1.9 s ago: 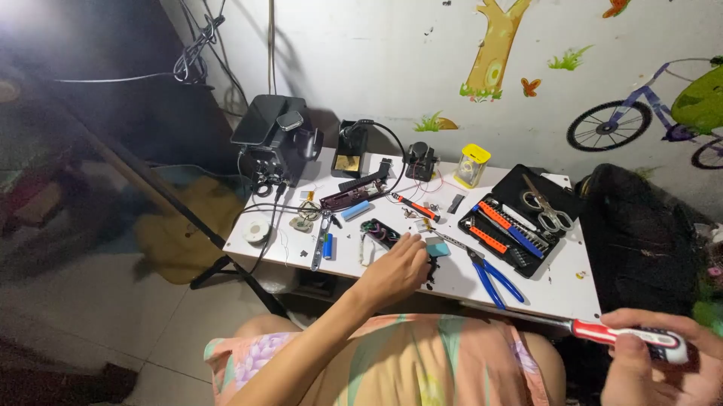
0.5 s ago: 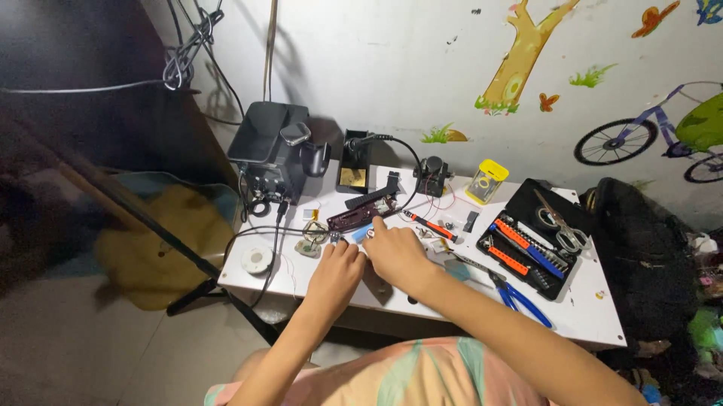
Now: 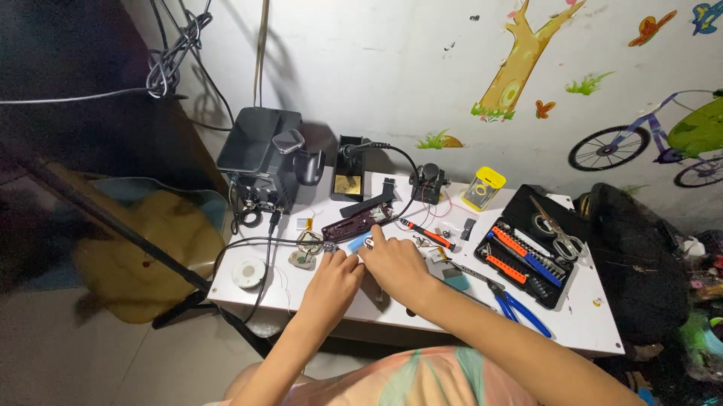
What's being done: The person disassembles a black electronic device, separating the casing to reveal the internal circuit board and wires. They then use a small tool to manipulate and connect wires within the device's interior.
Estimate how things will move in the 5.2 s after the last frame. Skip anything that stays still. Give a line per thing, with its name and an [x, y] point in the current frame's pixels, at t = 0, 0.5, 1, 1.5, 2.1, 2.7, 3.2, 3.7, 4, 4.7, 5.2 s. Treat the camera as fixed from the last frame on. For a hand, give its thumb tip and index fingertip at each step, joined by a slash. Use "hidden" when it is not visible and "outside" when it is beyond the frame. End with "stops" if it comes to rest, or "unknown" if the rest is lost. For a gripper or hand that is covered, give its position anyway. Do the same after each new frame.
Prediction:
red and white flag-pattern screwdriver: [371, 242] [372, 241] [373, 239] hidden hidden [488, 309] [482, 311] stops
black device casing with circuit board: hidden [436, 295] [436, 295] [436, 295] [436, 295] [452, 289] [458, 289] [464, 290] stops
left hand: [353, 274]/[358, 275] [355, 273]/[362, 267] [359, 278]/[366, 274] [354, 239]/[354, 241] [374, 216]/[379, 213] [457, 314]/[426, 298] [445, 311]/[428, 296] [446, 317]/[426, 303] [444, 319]/[428, 299] [448, 315]/[438, 288] [447, 314]/[446, 283]
right hand: [381, 261]/[372, 258] [371, 254]/[369, 252] [381, 259]/[378, 257] [381, 220]/[382, 216] [428, 221]/[420, 218] [447, 330]/[461, 309] [474, 337]/[467, 317] [453, 333]/[466, 316] [444, 335]/[466, 317] [449, 339]/[462, 313] [445, 334]/[464, 314]

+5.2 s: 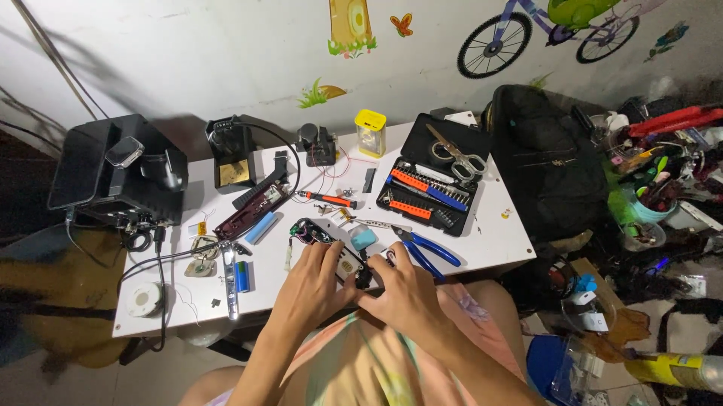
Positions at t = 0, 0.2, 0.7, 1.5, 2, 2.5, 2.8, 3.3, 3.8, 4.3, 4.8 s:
red and white flag-pattern screwdriver: [390, 257] [390, 257] [389, 256] [389, 255] [390, 257] [389, 253] [388, 251] [381, 240] [388, 219] [396, 224] [416, 256]
black device casing with circuit board: [334, 249] [333, 250] [332, 251] [329, 252] [324, 263] [324, 267] [330, 268] [318, 274] [335, 268] [349, 283] [361, 300]
small motor with white plastic housing: [347, 266] [345, 265] [341, 266] [342, 264] [343, 272] [336, 272] [296, 248] [273, 232] [280, 244] [281, 267] [281, 300]
left hand: [352, 273]/[341, 244] [358, 278]/[342, 246] [353, 276]/[336, 251] [358, 276]/[333, 247] [339, 282]/[334, 256] [332, 284]/[334, 250] [308, 262]/[297, 251] [286, 235]/[278, 231] [278, 250]/[288, 223] [273, 270]/[298, 271] [283, 309]/[290, 297]
right hand: [357, 292]/[372, 266] [360, 291]/[372, 265] [356, 291]/[371, 264] [356, 283]/[369, 264] [359, 288]/[368, 261] [363, 287]/[367, 258] [359, 284]/[362, 256] [363, 277]/[358, 255] [375, 257]/[364, 237] [388, 265]/[365, 244] [398, 277]/[376, 260]

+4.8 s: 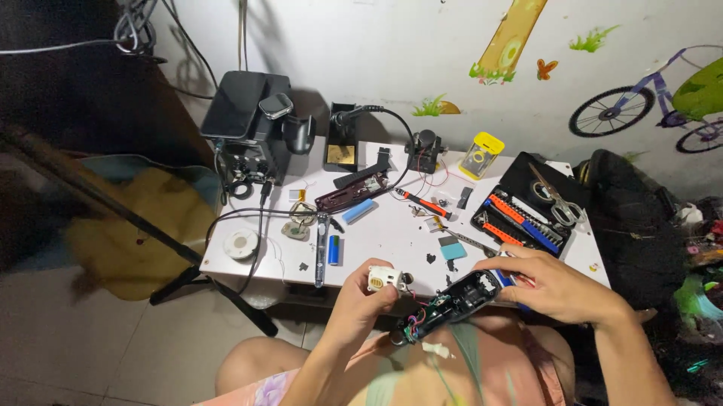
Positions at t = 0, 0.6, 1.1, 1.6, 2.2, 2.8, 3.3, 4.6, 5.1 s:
red and white flag-pattern screwdriver: [521, 277] [502, 288] [508, 279] [516, 280] [497, 270] [492, 261] [492, 257] [537, 302] [531, 293]
black device casing with circuit board: [450, 304] [428, 311] [432, 307] [436, 316] [426, 328] [429, 330] [435, 325] [450, 348] [448, 342]
small motor with white plastic housing: [386, 280] [379, 280] [375, 283] [368, 285] [372, 282] [369, 282] [368, 281] hidden hidden
left hand: [396, 288]/[392, 280] [368, 273]/[372, 302] [355, 272]/[388, 279] [352, 285]/[386, 285] [362, 283]/[384, 280] [360, 285]/[381, 282] [356, 281]/[382, 279] [431, 405]/[433, 403] unknown
right hand: [497, 292]/[474, 271] [481, 297]/[453, 273] [488, 284]/[454, 266] [487, 291]/[464, 269] [484, 282]/[450, 269] [485, 271]/[450, 265] [486, 265]/[455, 267] [508, 331]/[504, 307] [509, 317]/[502, 297]

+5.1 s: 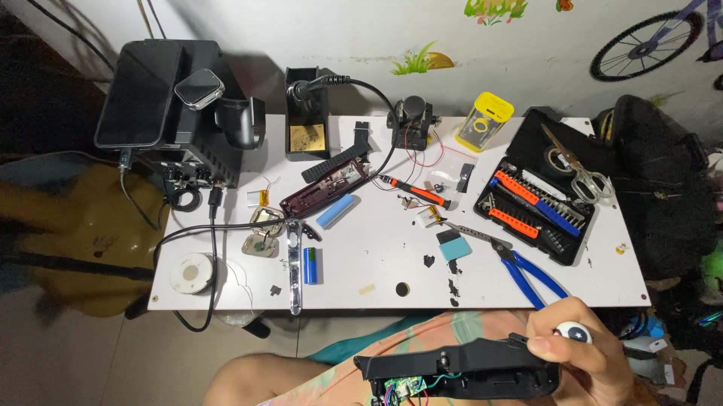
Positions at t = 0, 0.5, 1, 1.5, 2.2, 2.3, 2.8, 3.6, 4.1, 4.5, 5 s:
red and white flag-pattern screwdriver: [572, 334] [565, 329] [534, 334] [539, 326] [494, 305] [493, 299] [492, 191] [482, 192] stops
black device casing with circuit board: [461, 368] [458, 376] [447, 362] [465, 340] [410, 294] [404, 297] stops
small motor with white plastic housing: hidden hidden [343, 330] [379, 341] [361, 311] stops
small silver pouch battery with yellow tape: [258, 197] [258, 197] [258, 197] [258, 197] [258, 197] [258, 197] [258, 197] [258, 197] [258, 197] [252, 200] [308, 236]
right hand: [540, 357]/[531, 336] [530, 366]/[521, 328] [534, 348]/[488, 307] [533, 302]/[491, 281] [435, 240]/[405, 229] [436, 230]/[409, 213] [481, 164]/[475, 135] [408, 211]/[399, 203] [274, 198]/[270, 198] [247, 210]/[269, 191] [249, 210]/[254, 203]

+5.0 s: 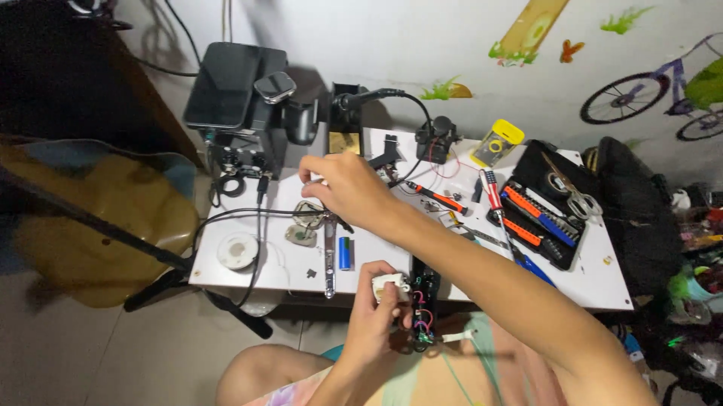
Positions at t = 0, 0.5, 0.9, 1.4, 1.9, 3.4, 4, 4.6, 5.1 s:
small motor with white plastic housing: [390, 286] [394, 286] [391, 281] [390, 273] [397, 265] [409, 270] [409, 281] stops
small silver pouch battery with yellow tape: [353, 218] [449, 263] [477, 292] [490, 301] [463, 265] hidden hidden [450, 284] [451, 283]
left hand: [392, 283]/[394, 276] [411, 296]/[395, 277] [408, 291]/[394, 271] [397, 280]/[396, 264] [401, 268]/[407, 257] [422, 277]/[415, 259] [422, 291]/[421, 268] [424, 289]/[420, 268] [426, 286]/[420, 269]
right hand: [304, 191]/[309, 185] [445, 273]/[445, 265] [468, 311]/[471, 295] [481, 318]/[487, 294] [464, 271]/[461, 264] [446, 283]/[454, 277] [441, 278]/[445, 278] stops

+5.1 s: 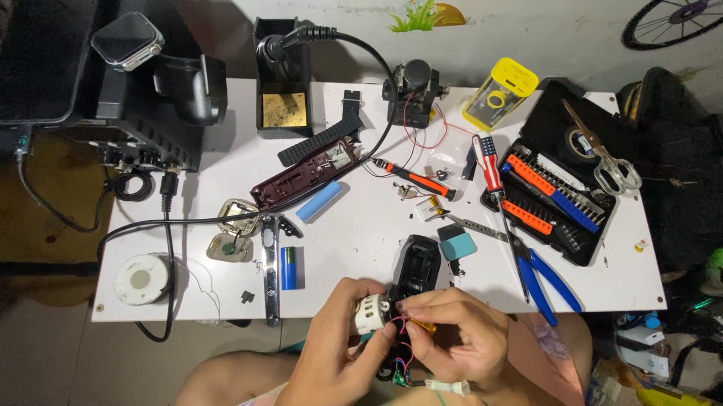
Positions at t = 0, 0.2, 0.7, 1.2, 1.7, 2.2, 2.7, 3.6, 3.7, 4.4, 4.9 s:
small motor with white plastic housing: [369, 314] [374, 320] [375, 343] [381, 350] [383, 351] [384, 352] [383, 344] [379, 317] [379, 317] [379, 317] [382, 322]
left hand: [390, 323]/[386, 292] [392, 330]/[386, 299] [391, 350]/[379, 313] [393, 358]/[382, 319] [391, 355]/[383, 317] [391, 356]/[384, 319] [388, 347]/[385, 313] [400, 330]/[394, 299] [399, 329]/[395, 299] [398, 327]/[394, 300] [399, 336]/[394, 305]
right hand: [412, 319]/[413, 313] [412, 323]/[411, 310] [425, 324]/[412, 310] [412, 330]/[405, 322] [411, 321]/[407, 316] [412, 320]/[406, 318] [415, 316]/[408, 313] [418, 312]/[415, 303] [418, 311]/[414, 303] [418, 308]/[412, 299] [409, 306]/[406, 308]

